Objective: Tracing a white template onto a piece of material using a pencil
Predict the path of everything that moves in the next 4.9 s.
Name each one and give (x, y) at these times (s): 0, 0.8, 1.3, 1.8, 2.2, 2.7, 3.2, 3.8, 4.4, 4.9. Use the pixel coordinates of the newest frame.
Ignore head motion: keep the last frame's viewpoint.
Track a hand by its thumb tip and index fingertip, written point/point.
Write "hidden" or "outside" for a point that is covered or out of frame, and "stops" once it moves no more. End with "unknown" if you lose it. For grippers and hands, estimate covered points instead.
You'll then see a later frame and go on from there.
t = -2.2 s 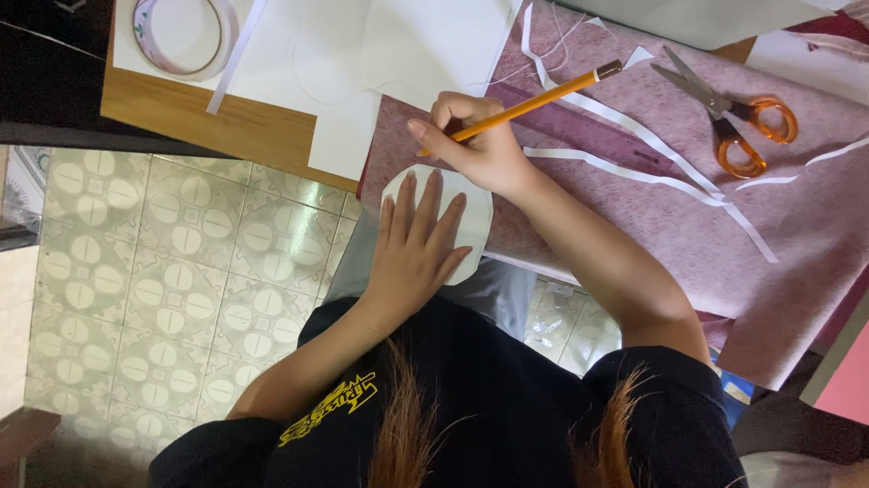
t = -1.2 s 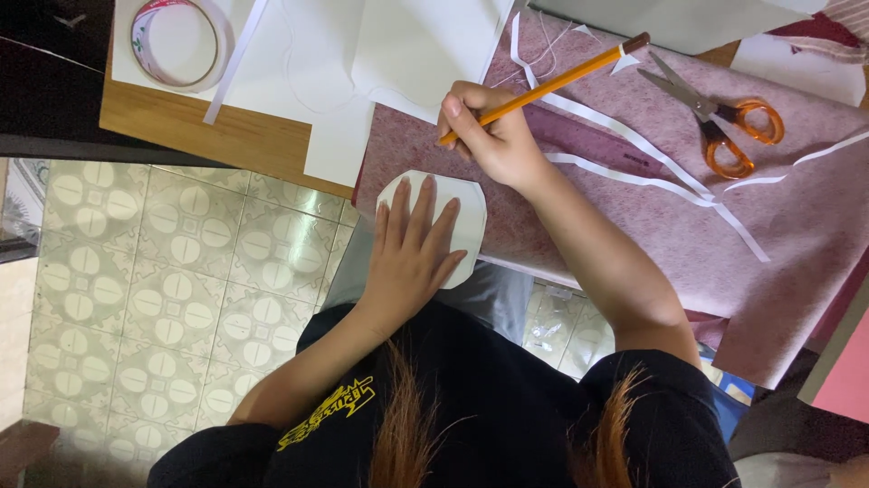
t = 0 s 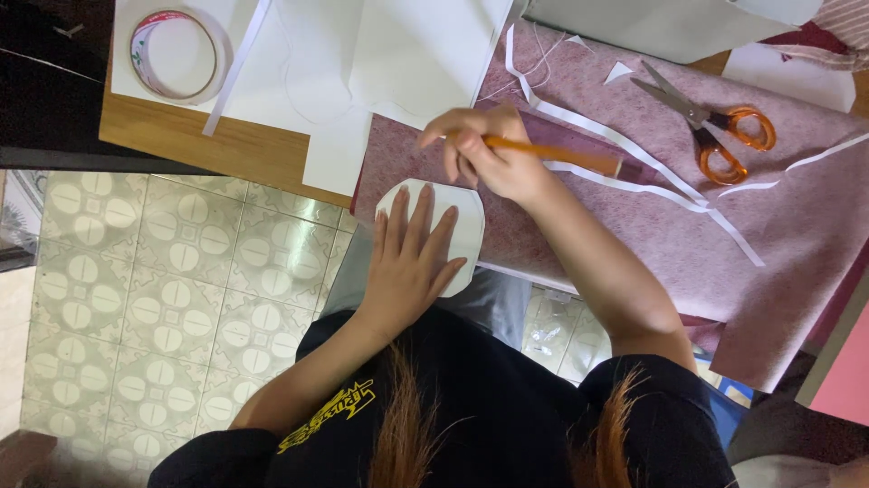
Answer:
orange pencil: (532, 149) (467, 205) (470, 194) stops
right hand: (463, 131)/(425, 143) (411, 196)/(429, 186) (401, 193)/(423, 181) (422, 180)/(440, 175) (429, 182)/(444, 181) (427, 186)/(444, 182) stops

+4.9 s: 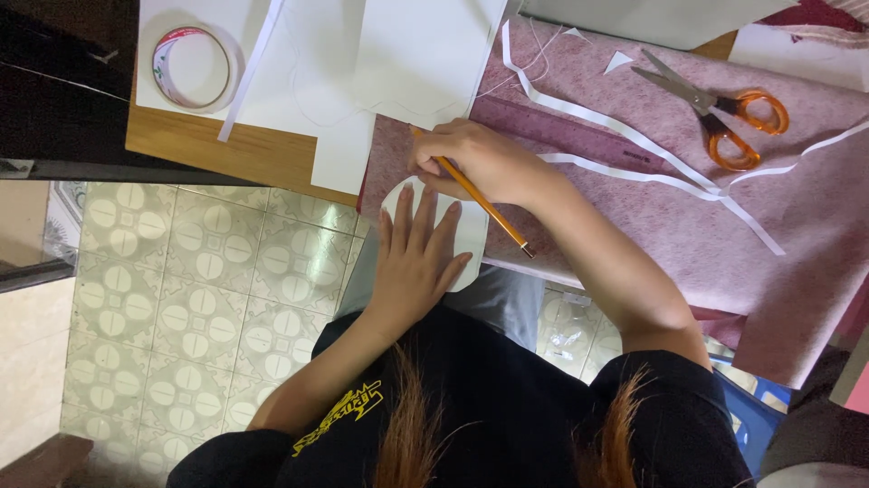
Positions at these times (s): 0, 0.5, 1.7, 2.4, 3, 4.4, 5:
orange pencil: (471, 191) (472, 195) (530, 153) (490, 167) (490, 148) (499, 147) (489, 157)
left hand: (471, 253)/(457, 206) (471, 253)/(457, 206) (473, 258)/(470, 213) stops
right hand: (424, 183)/(440, 175) (424, 187)/(439, 179) (455, 145)/(445, 143) (405, 177)/(418, 174) (405, 175)/(426, 174) (416, 136)/(416, 160) (402, 167)/(436, 176)

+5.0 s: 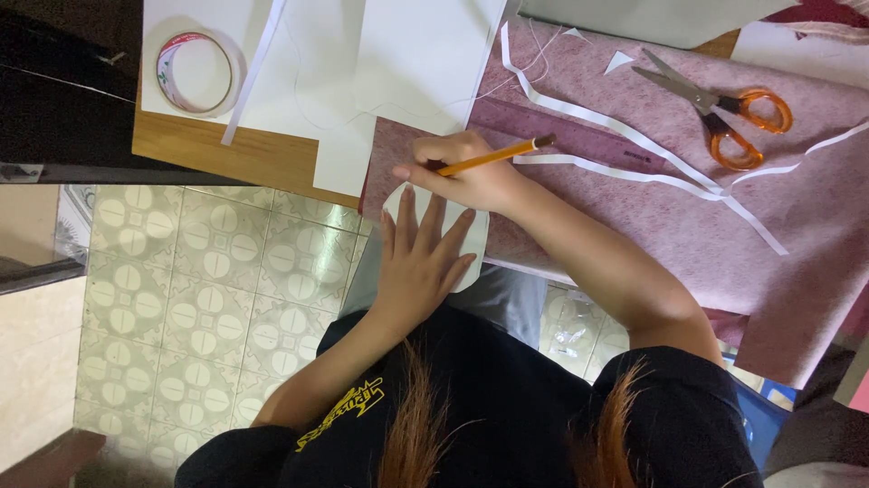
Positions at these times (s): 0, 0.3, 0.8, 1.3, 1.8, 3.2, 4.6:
orange pencil: (489, 157) (482, 171) (481, 160) (494, 138) (504, 146) (499, 160) (500, 177)
left hand: (474, 254)/(474, 212) (473, 254)/(474, 212) (474, 255)/(475, 212) (474, 256)/(475, 211) (474, 254)/(475, 212) (474, 252)/(475, 211) (434, 230)/(415, 202)
right hand: (402, 168)/(436, 176) (400, 175)/(434, 182) (406, 167)/(443, 182) (419, 153)/(455, 175) (420, 158)/(447, 171) (402, 176)/(427, 174) (421, 172)/(458, 157)

